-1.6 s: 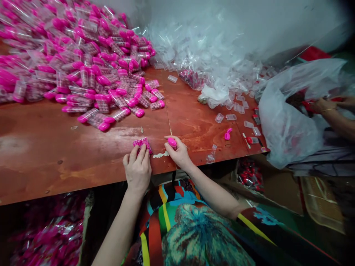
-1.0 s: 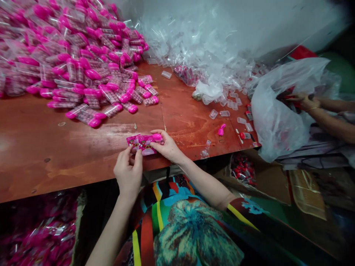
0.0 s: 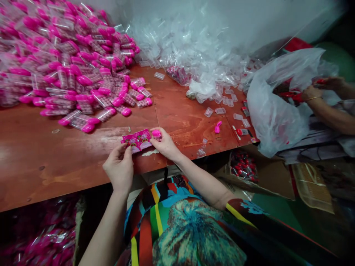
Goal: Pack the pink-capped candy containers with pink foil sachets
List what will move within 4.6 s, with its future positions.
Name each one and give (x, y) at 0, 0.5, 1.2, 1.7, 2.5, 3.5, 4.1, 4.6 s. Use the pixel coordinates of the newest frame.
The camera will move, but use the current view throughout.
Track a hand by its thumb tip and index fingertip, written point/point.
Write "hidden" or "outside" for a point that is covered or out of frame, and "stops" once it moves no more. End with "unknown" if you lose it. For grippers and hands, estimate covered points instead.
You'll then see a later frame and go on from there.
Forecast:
pink-capped candy container: (157, 134) (164, 143) (168, 141) (165, 147) (165, 149) (167, 159) (168, 158) (165, 161)
pink foil sachet: (141, 140) (147, 151) (145, 154) (148, 154) (151, 156) (149, 157) (147, 158) (146, 157)
left hand: (132, 146)/(130, 144) (152, 151)/(148, 161) (150, 154)/(147, 160) (153, 153)/(149, 162) (156, 154)/(153, 161) (148, 154)/(147, 164) (146, 153)/(146, 165) (148, 153)/(150, 165)
right hand: (150, 140)/(149, 132) (155, 152)/(153, 142) (164, 145)/(163, 136) (153, 155)/(155, 144) (154, 157)/(157, 145) (162, 163)/(163, 151) (161, 162)/(164, 151) (159, 165)/(161, 154)

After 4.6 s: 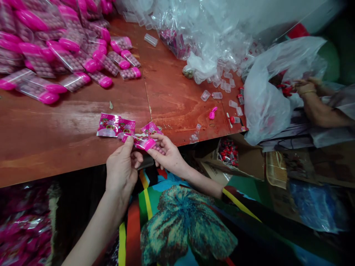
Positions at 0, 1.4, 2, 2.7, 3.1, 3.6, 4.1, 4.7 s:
pink-capped candy container: (155, 146) (149, 145) (146, 145) (144, 146) (142, 147) (69, 180) hidden hidden
pink foil sachet: (132, 140) (130, 135) (133, 138) (141, 144) (139, 146) (65, 180) hidden hidden
pink foil sachet: (151, 130) (151, 130) (151, 130) (151, 130) (151, 130) (151, 130) (150, 124) (144, 122)
left hand: (135, 135)/(136, 150) (147, 141)/(146, 153) (145, 141)/(147, 153) (153, 149)/(149, 148) (151, 150)/(136, 136) (100, 175)/(93, 158) (101, 160)/(101, 151) (146, 129)/(139, 145)
right hand: (147, 150)/(150, 137) (149, 153)/(147, 136) (149, 151)/(146, 136) (152, 153)/(146, 143) (153, 153)/(146, 146) (151, 149)/(143, 141) (157, 129)/(156, 131) (145, 128)/(144, 121)

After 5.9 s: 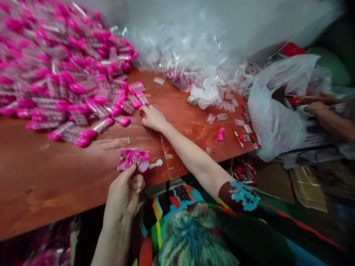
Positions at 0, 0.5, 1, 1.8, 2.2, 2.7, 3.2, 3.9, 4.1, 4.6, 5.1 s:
pink-capped candy container: (143, 112) (171, 161) (171, 172) (175, 177) (175, 178) (170, 183) (166, 180) (166, 176) (165, 177) (110, 210) hidden
pink foil sachet: (139, 160) (156, 171) (161, 181) (159, 180) (160, 179) (160, 177) (161, 176) (162, 173) (164, 176) (107, 210) hidden
left hand: (140, 165)/(135, 179) (159, 175)/(157, 182) (161, 177)/(160, 188) (159, 176)/(161, 183) (162, 177)/(163, 187) (171, 181)/(171, 189) unknown
right hand: (145, 119)/(140, 114) (170, 167)/(164, 167) (167, 178)/(168, 181) (174, 183)/(173, 167) (171, 185)/(170, 170) (169, 186)/(165, 169) (171, 182)/(165, 171) (169, 181)/(168, 167) (169, 184)/(167, 169) (151, 178)/(146, 171) (145, 162)/(147, 162)

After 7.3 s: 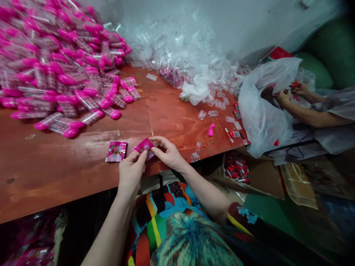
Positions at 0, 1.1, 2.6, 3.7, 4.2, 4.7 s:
pink-capped candy container: (134, 93) (132, 93) (151, 165) (148, 166) hidden hidden
pink foil sachet: (144, 147) (122, 131) (134, 158) (144, 164) hidden hidden
left hand: (149, 151)/(148, 158) (125, 131)/(124, 145) (142, 158)/(145, 168) (152, 166)/(150, 162) unknown
right hand: (151, 149)/(148, 140) (133, 90)/(133, 90) (153, 170)/(153, 155) (155, 173)/(153, 159) (148, 165)/(143, 159) (147, 154)/(145, 153)

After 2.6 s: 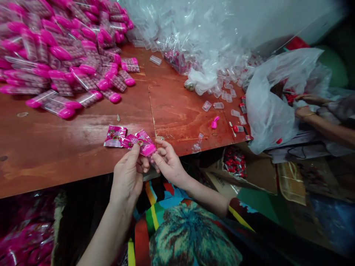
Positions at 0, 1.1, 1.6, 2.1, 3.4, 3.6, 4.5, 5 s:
pink-capped candy container: (126, 78) (126, 78) (126, 78) (126, 78) (126, 78) (126, 78) (149, 116) (149, 148)
pink foil sachet: (133, 143) (143, 150) hidden hidden hidden hidden hidden hidden
pink foil sachet: (144, 138) (144, 138) (144, 138) (138, 138) (132, 117) (120, 115) (121, 136) (130, 141)
left hand: (141, 143)/(144, 154) (152, 152)/(150, 149) unknown
right hand: (152, 156)/(153, 142) (155, 160)/(153, 146) (147, 152)/(142, 146) (147, 141)/(145, 139) (139, 123)/(136, 115) (130, 113)/(122, 108) (144, 118)/(142, 118) (146, 153)/(148, 139)

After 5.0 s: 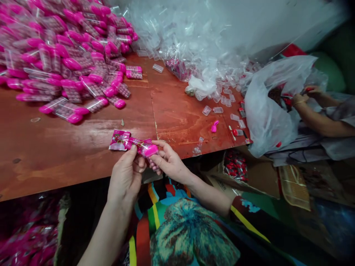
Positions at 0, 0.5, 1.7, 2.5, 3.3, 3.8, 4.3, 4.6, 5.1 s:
pink-capped candy container: (152, 151) (155, 153) (150, 158) (145, 156) (142, 158) (141, 156) stops
pink foil sachet: (135, 145) (141, 143) (135, 149) (134, 148) (134, 153) (134, 152) (133, 151) (134, 152) (136, 151)
left hand: (139, 145)/(140, 155) (154, 149)/(155, 158) (146, 151)/(151, 163) (141, 152)/(144, 163) (137, 153)/(140, 163) (136, 151)/(141, 159) (140, 151)/(142, 160) (139, 153)/(144, 163) (144, 154)/(145, 165)
right hand: (149, 156)/(150, 143) (152, 161)/(151, 142) (151, 162)/(146, 149) (147, 163)/(146, 147) (143, 167)/(141, 150) (145, 166)/(144, 147) (144, 168)/(144, 149) (145, 166)/(145, 149) (144, 162)/(142, 149)

